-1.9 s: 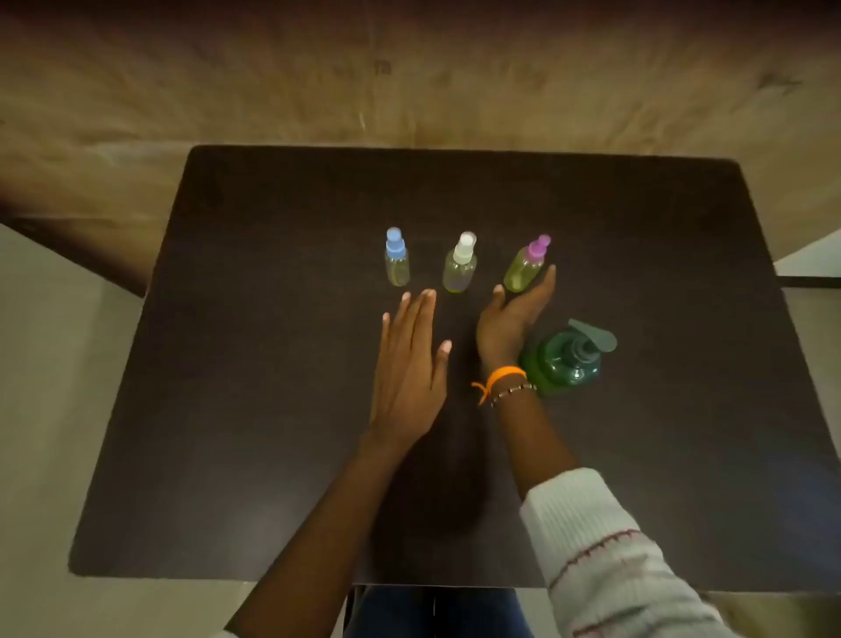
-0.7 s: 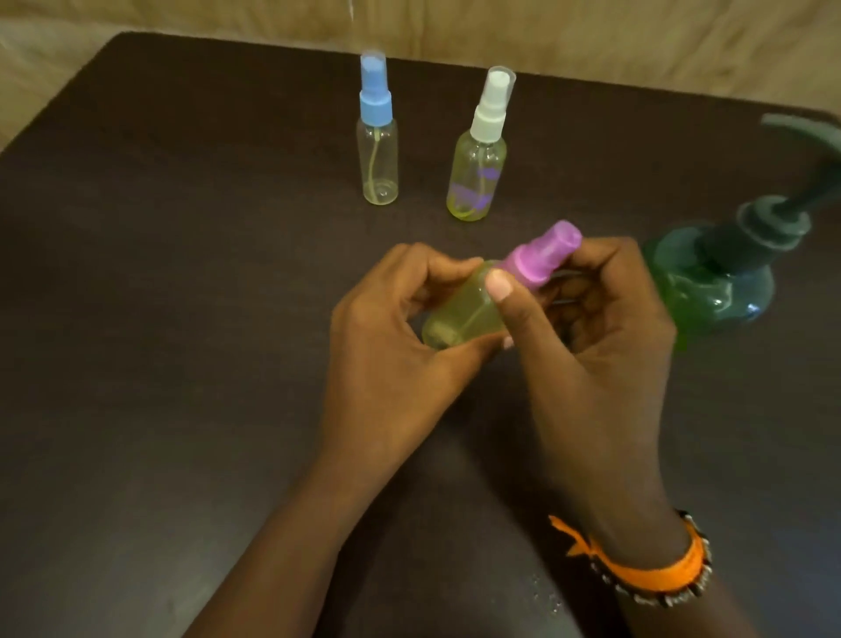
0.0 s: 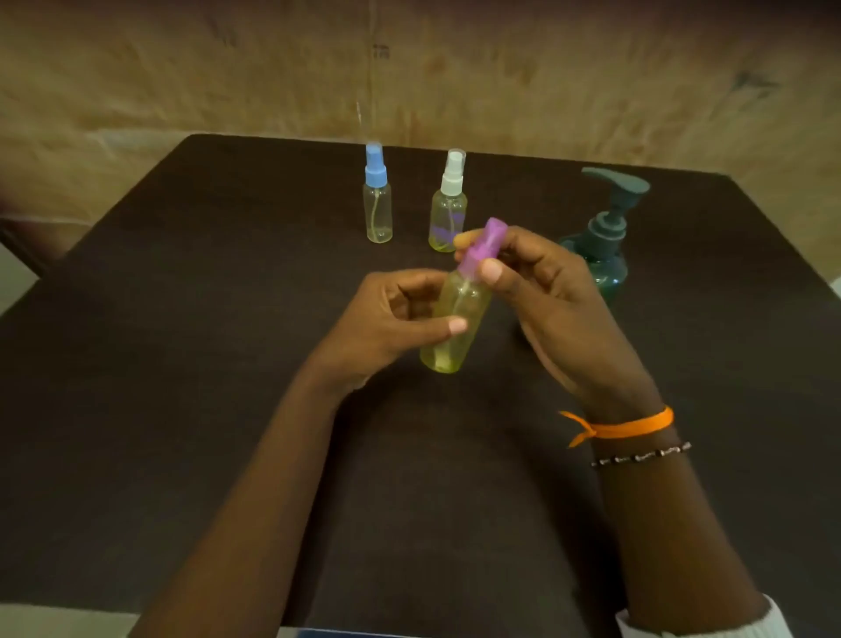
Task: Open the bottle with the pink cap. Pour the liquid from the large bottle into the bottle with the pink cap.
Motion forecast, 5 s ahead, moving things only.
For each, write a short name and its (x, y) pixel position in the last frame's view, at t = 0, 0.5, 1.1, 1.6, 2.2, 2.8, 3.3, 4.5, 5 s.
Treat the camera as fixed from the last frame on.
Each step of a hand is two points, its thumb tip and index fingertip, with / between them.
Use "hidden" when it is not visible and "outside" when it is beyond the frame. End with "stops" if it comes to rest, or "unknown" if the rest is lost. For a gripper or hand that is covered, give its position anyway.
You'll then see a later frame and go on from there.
small clear yellowish bottle: (456, 322) (453, 309) (469, 282) (484, 291) (488, 286) (480, 267) (476, 257) (489, 246) (489, 248)
pink spray cap with tube: (484, 247) (501, 250) (723, 264) (604, 345) (592, 357) hidden hidden hidden hidden
large green pump bottle: (598, 260) (598, 260) (598, 260) (598, 260) (598, 260) (555, 293) (530, 322) (510, 323) (513, 321)
left hand: (476, 333)/(482, 288) (462, 318)/(464, 270) (480, 293)/(477, 245) (503, 301)/(492, 255) (507, 294)/(496, 250) (499, 271)/(482, 220) (496, 266)/(466, 212) (493, 268)/(471, 222) (497, 275)/(473, 213)
right hand: (470, 266)/(461, 245) (468, 272)/(480, 237) (691, 233)/(740, 215) (596, 339)/(603, 333) (657, 314)/(644, 297) (533, 263)/(639, 161) (598, 242)/(621, 176) (580, 265)/(580, 209) (591, 260)/(579, 209)

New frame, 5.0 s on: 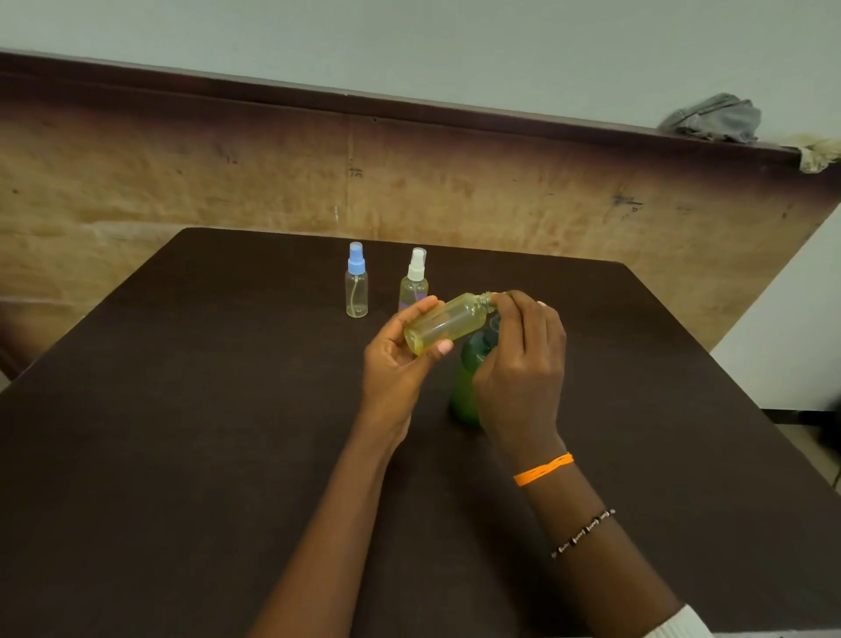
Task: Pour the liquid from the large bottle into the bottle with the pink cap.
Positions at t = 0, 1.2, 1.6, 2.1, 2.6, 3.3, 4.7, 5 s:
left hand: (456, 341)/(436, 298) (433, 335)/(421, 295) (437, 341)/(426, 300) (436, 342)/(425, 302) (432, 340)/(422, 300) (431, 336)/(423, 300) (431, 339)/(424, 306) (430, 343)/(421, 309)
right hand: (517, 330)/(507, 296) (513, 328)/(501, 293) (509, 328)/(502, 293) (509, 340)/(505, 295) (505, 340)/(506, 297) (511, 314)/(503, 300) (508, 311)/(501, 301) (511, 322)/(501, 311)

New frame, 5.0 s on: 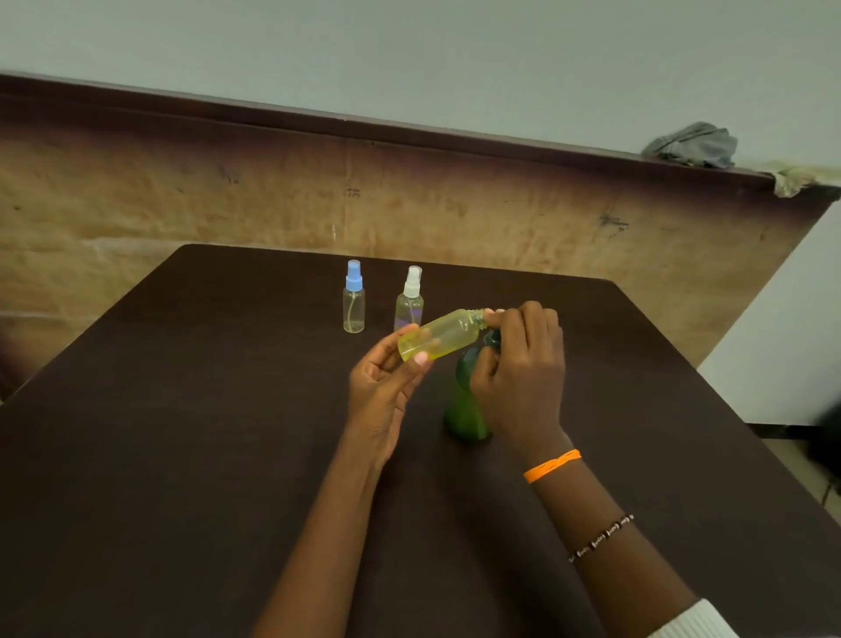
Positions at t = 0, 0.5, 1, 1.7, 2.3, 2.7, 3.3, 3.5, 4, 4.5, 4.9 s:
right hand: (503, 338)/(494, 327) (508, 326)/(496, 321) (509, 325)/(497, 319) (516, 331)/(494, 318) (516, 321)/(494, 326) (509, 343)/(493, 321) (520, 315)/(497, 318) (518, 319)/(497, 324) (522, 321)/(498, 321) (524, 320)/(498, 319) (512, 333)/(497, 318)

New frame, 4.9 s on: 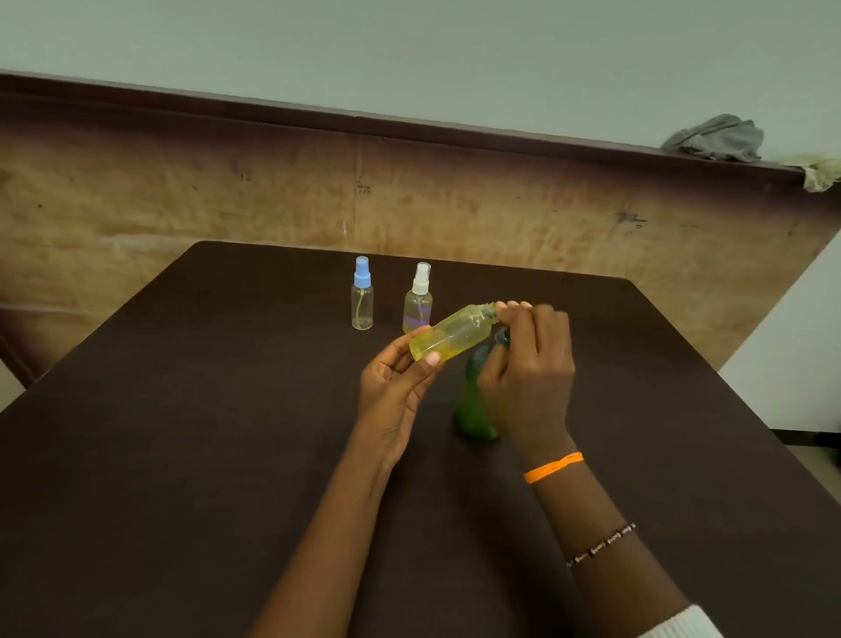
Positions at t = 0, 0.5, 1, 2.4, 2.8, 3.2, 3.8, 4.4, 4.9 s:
right hand: (519, 329)/(505, 314) (527, 329)/(505, 315) (524, 326)/(502, 318) (531, 334)/(505, 309) (528, 329)/(504, 313) (526, 328)/(503, 309) (510, 354)/(502, 310) (509, 334)/(497, 304) (519, 324)/(505, 312)

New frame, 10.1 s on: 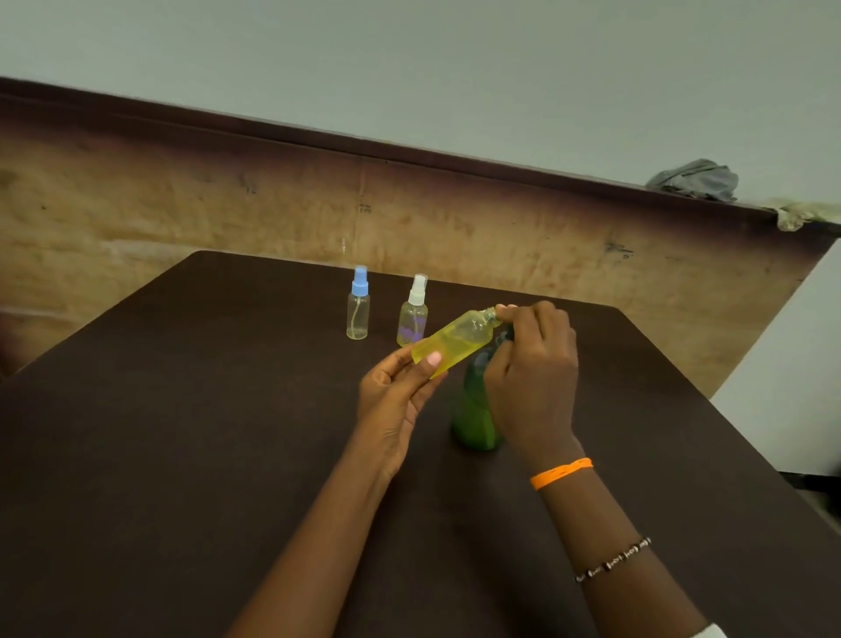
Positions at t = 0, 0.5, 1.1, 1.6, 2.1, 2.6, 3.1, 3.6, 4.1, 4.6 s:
right hand: (518, 331)/(504, 314) (526, 328)/(505, 309) (526, 319)/(508, 308) (527, 327)/(506, 306) (529, 325)/(508, 311) (528, 326)/(505, 310) (530, 324)/(507, 307) (531, 325)/(507, 307) (522, 334)/(503, 306) (520, 313)/(503, 308)

